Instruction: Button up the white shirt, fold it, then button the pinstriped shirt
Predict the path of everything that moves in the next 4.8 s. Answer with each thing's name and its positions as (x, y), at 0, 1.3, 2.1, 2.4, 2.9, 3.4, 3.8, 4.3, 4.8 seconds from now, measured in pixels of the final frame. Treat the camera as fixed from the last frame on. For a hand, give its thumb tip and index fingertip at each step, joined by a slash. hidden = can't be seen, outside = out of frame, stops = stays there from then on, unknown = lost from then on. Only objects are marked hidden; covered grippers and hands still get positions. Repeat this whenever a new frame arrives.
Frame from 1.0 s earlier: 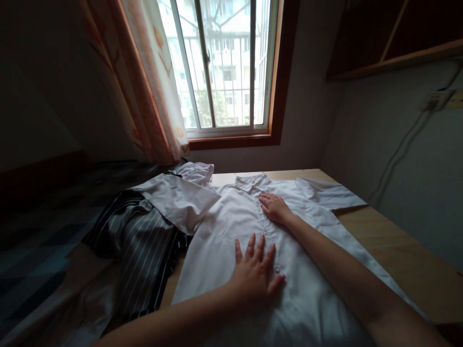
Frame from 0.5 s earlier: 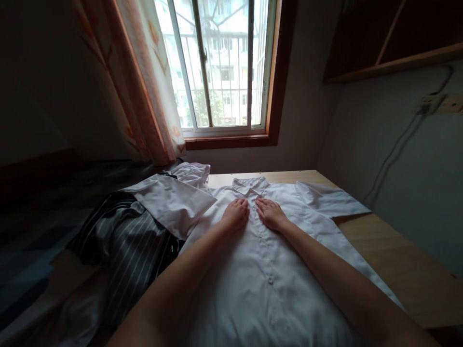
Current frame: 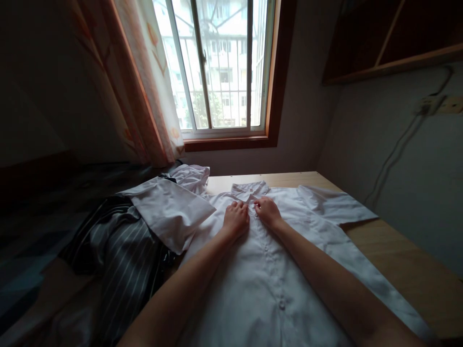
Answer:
left hand: (249, 214)/(249, 209) (250, 216)/(249, 208) (253, 217)/(250, 205) (251, 215)/(249, 206) (243, 212)/(240, 203) (240, 205)/(235, 196) (237, 198)/(229, 191) (227, 201)/(224, 194) (241, 196)/(238, 189)
right hand: (257, 205)/(254, 205) (256, 208)/(253, 209) (254, 207)/(250, 203) (258, 205)/(255, 203) (261, 203)/(267, 197) (259, 199)/(261, 192) stops

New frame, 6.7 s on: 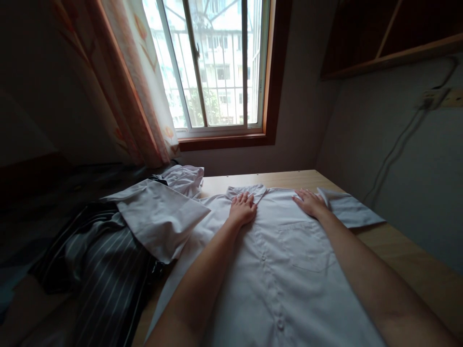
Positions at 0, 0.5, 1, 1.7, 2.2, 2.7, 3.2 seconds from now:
left hand: (256, 204)/(253, 196) (256, 204)/(253, 195) (256, 204)/(253, 195) (256, 248)/(250, 227) (246, 257)/(243, 232) (240, 249)/(231, 229) (237, 219)/(232, 209)
right hand: (295, 197)/(297, 191) (268, 218)/(267, 208) (304, 217)/(299, 209) (266, 225)/(264, 215) unknown

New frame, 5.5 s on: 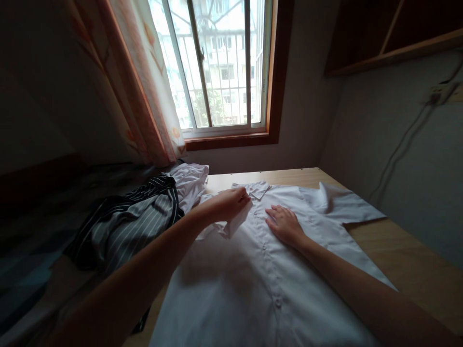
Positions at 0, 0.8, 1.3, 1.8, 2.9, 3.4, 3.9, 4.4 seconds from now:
left hand: (248, 197)/(243, 203) (291, 231)/(290, 234) (240, 258)/(245, 225) (200, 252)/(213, 232) (189, 243)/(202, 231) (198, 223)/(203, 221) (209, 198)/(202, 201) (205, 195)/(201, 195)
right hand: (268, 219)/(266, 211) (280, 225)/(277, 229) (299, 240)/(291, 233) (329, 250)/(320, 245) (298, 235)/(305, 242) (299, 238)/(311, 247) (302, 242)/(313, 249) (304, 242)/(313, 249)

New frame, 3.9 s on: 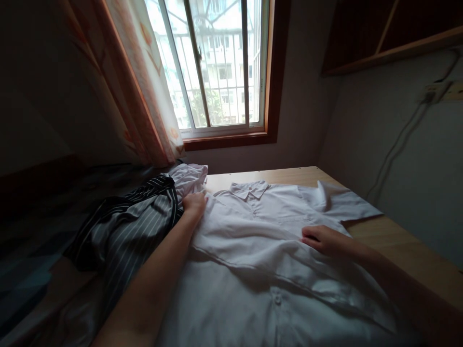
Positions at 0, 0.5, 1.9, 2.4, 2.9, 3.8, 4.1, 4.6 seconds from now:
white button-up shirt: (266, 255) (266, 256) (266, 256) (266, 257) (266, 258) (265, 261) (265, 264) (265, 265)
left hand: (208, 198)/(201, 201) (205, 195)/(200, 195) (216, 207)/(212, 200) stops
right hand: (301, 240)/(311, 247) (303, 239)/(312, 246) (299, 234)/(310, 240) (321, 245)/(337, 256) (333, 247)/(340, 255) (230, 224)/(229, 223) (217, 236)/(220, 221) (224, 243)/(228, 226)

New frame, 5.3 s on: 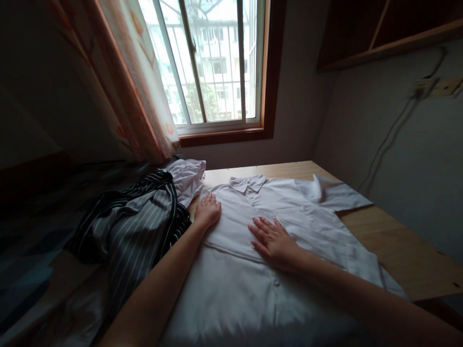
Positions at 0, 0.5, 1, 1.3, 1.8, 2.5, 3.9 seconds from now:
white button-up shirt: (263, 253) (265, 250) (265, 248) (265, 248) (265, 247) (266, 247) (267, 238)
left hand: (218, 203)/(213, 196) (218, 203)/(214, 196) (220, 202)/(213, 196) (220, 200)/(209, 193) (218, 194)/(209, 189) (231, 214)/(227, 203) (231, 211)/(226, 201)
right hand: (253, 242)/(249, 227) (279, 243)/(271, 230) (298, 251)/(290, 234) (302, 254)/(293, 236) (302, 254)/(293, 236) (302, 251)/(292, 233) (293, 236)/(290, 215)

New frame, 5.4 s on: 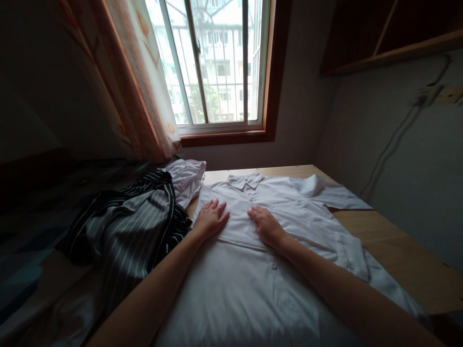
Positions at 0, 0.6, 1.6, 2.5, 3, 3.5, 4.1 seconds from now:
right hand: (255, 219)/(247, 213) (245, 227)/(245, 214) (290, 243)/(284, 227) unknown

